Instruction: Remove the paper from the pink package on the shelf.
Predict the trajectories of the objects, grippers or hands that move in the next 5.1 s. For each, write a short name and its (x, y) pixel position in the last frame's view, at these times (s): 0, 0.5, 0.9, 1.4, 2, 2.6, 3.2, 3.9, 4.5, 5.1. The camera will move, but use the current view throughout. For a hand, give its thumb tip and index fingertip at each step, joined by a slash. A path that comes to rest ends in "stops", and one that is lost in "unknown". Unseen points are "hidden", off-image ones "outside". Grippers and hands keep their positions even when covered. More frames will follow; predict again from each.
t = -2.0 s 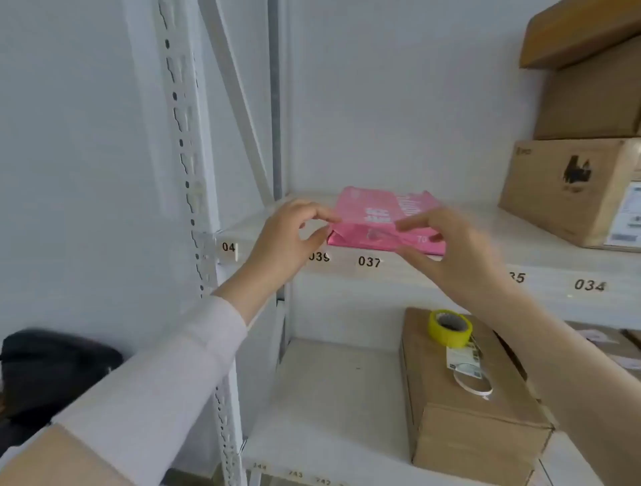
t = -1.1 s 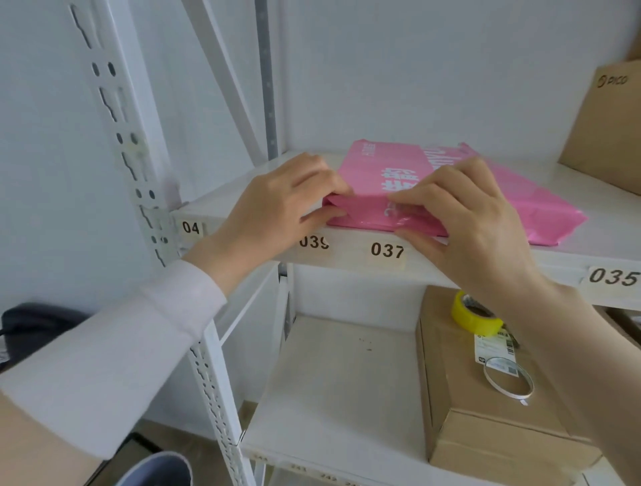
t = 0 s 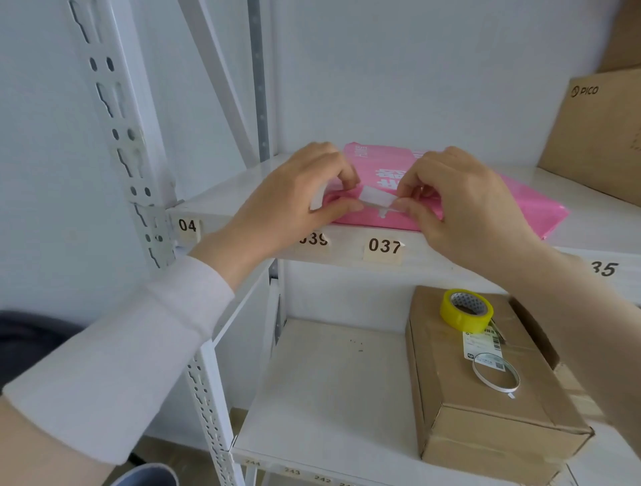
pink paper package: (423, 187) (422, 187) (423, 187) (423, 186) (424, 185) (421, 186) (426, 185) (430, 184) (439, 184) (445, 180)
left hand: (360, 194)/(346, 190) (371, 189)/(357, 191) (370, 184)/(358, 187) (376, 179)/(361, 183) (393, 186)/(366, 181) (398, 182)/(384, 191) (421, 200)/(409, 188) (415, 182)/(404, 179) (497, 192)/(491, 172) (524, 218)/(514, 231)
right hand: (397, 200)/(405, 198) (378, 198)/(393, 196) (379, 194)/(394, 195) (384, 187)/(394, 186) (410, 200)/(423, 202) (409, 198)/(415, 197) (442, 205)/(456, 207) (462, 218)/(473, 191) (522, 195)/(528, 183) (523, 207)/(553, 208)

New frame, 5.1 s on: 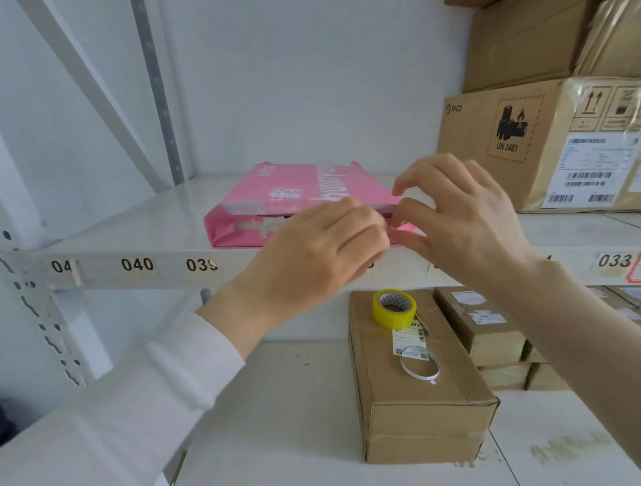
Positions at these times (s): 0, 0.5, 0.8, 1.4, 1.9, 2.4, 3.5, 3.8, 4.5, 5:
pink paper package: (311, 198) (311, 198) (310, 199) (315, 200) (324, 201) (320, 202) (314, 195) stops
left hand: (374, 227)/(368, 239) (371, 225)/(367, 225) (371, 234)/(370, 233) (300, 251)/(312, 240) (228, 246)/(203, 228) (195, 226)/(190, 228) (237, 260)/(255, 226) (248, 207)/(256, 208) (280, 214)/(275, 211) (273, 221)/(275, 211)
right hand: (381, 216)/(405, 215) (387, 219)/(404, 222) (403, 218)/(421, 221) (431, 253)/(385, 238) (264, 247)/(278, 249) (263, 255)/(275, 259) (365, 221)/(360, 218) (362, 211)/(362, 220) (357, 203)/(359, 220) (351, 193)/(354, 212)

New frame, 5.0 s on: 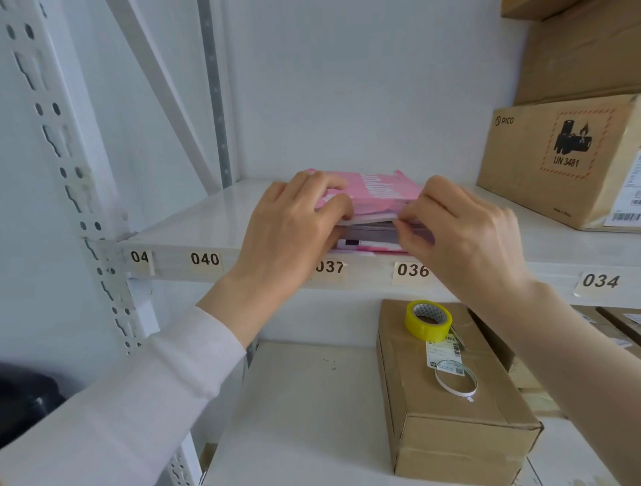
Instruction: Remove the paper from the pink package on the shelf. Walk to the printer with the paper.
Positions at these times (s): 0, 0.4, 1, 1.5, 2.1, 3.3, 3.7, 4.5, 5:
stack of white paper: (373, 217) (374, 237) (376, 247) (383, 267) (384, 320) outside hidden hidden hidden
left hand: (333, 226)/(337, 216) (343, 227)/(335, 233) (274, 222)/(315, 260) (298, 248)/(325, 256) (318, 370)/(338, 367) unknown
right hand: (414, 202)/(415, 221) (416, 225)/(418, 233) (457, 229)/(433, 243) (449, 282)/(440, 290) (486, 343)/(462, 352) unknown

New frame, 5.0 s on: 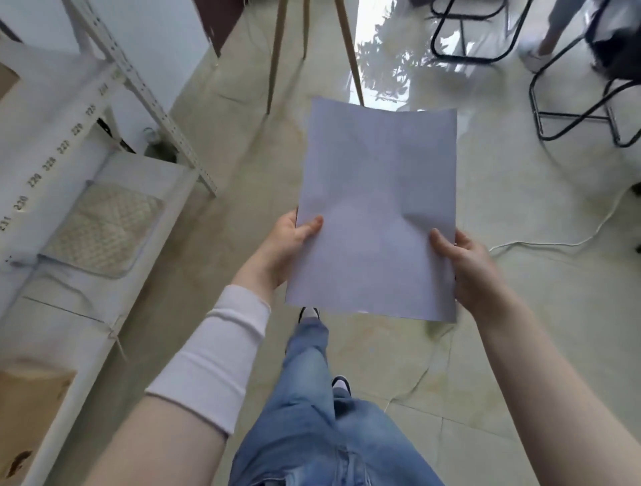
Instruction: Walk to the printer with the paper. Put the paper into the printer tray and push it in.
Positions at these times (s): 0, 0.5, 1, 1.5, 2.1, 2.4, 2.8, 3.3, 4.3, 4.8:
stack of white paper: (379, 210) (419, 49) outside outside outside outside outside outside outside outside
left hand: (321, 219)/(329, 214) (373, 53)/(379, 55) outside outside outside outside outside outside outside outside
right hand: (429, 231)/(421, 224) (459, 67)/(454, 60) (518, 8)/(514, 3) outside outside outside outside outside outside outside

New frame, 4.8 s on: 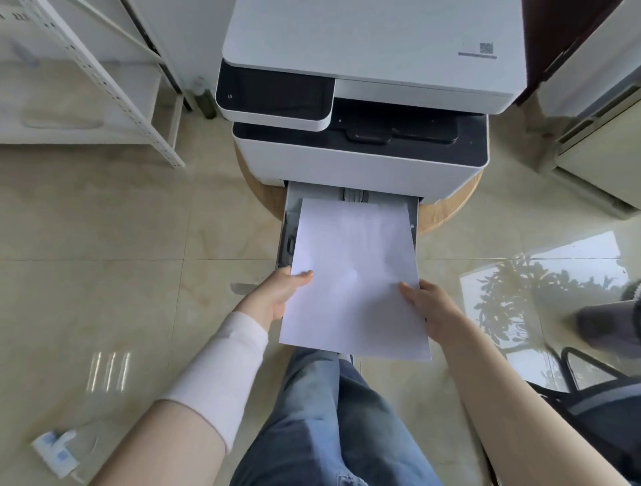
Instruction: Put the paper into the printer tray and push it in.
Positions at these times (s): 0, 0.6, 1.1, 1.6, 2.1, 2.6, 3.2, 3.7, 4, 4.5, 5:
stack of white paper: (356, 276) (353, 248) (352, 241) (351, 237) stops
left hand: (316, 269)/(311, 270) (310, 258)/(312, 258) (305, 260)/(306, 261) (304, 254)/(297, 261) (299, 265)/(269, 242) (307, 272)/(276, 252) (347, 275)/(339, 298) (343, 287)/(341, 306) (291, 271)/(230, 260) (308, 276)/(276, 263) (317, 253)/(276, 236)
right hand: (397, 284)/(393, 286) (391, 253)/(387, 261) (397, 266)/(394, 262) (395, 264)/(401, 255) (393, 279)/(424, 265) (387, 283)/(416, 270) (347, 280)/(348, 305) (343, 288)/(345, 305) (406, 285)/(460, 292) (384, 285)/(408, 279) (375, 258)/(409, 259)

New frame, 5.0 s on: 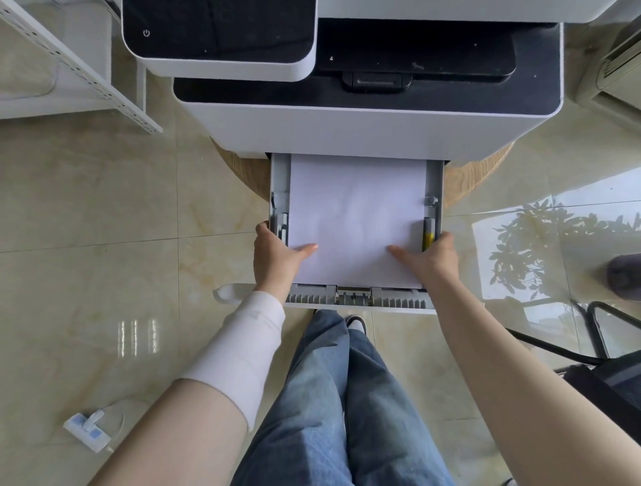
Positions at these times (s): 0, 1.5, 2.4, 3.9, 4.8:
gray printer paper tray: (357, 230) (357, 230) (357, 230) (356, 233) (355, 169)
left hand: (316, 242)/(264, 224) (309, 260)/(258, 225) (285, 243)/(283, 234) (260, 311)/(253, 308) (268, 171)/(189, 120)
right hand: (389, 244)/(431, 239) (405, 272)/(449, 246) (431, 243)/(430, 232) (427, 315)/(446, 306) (426, 186)/(475, 137)

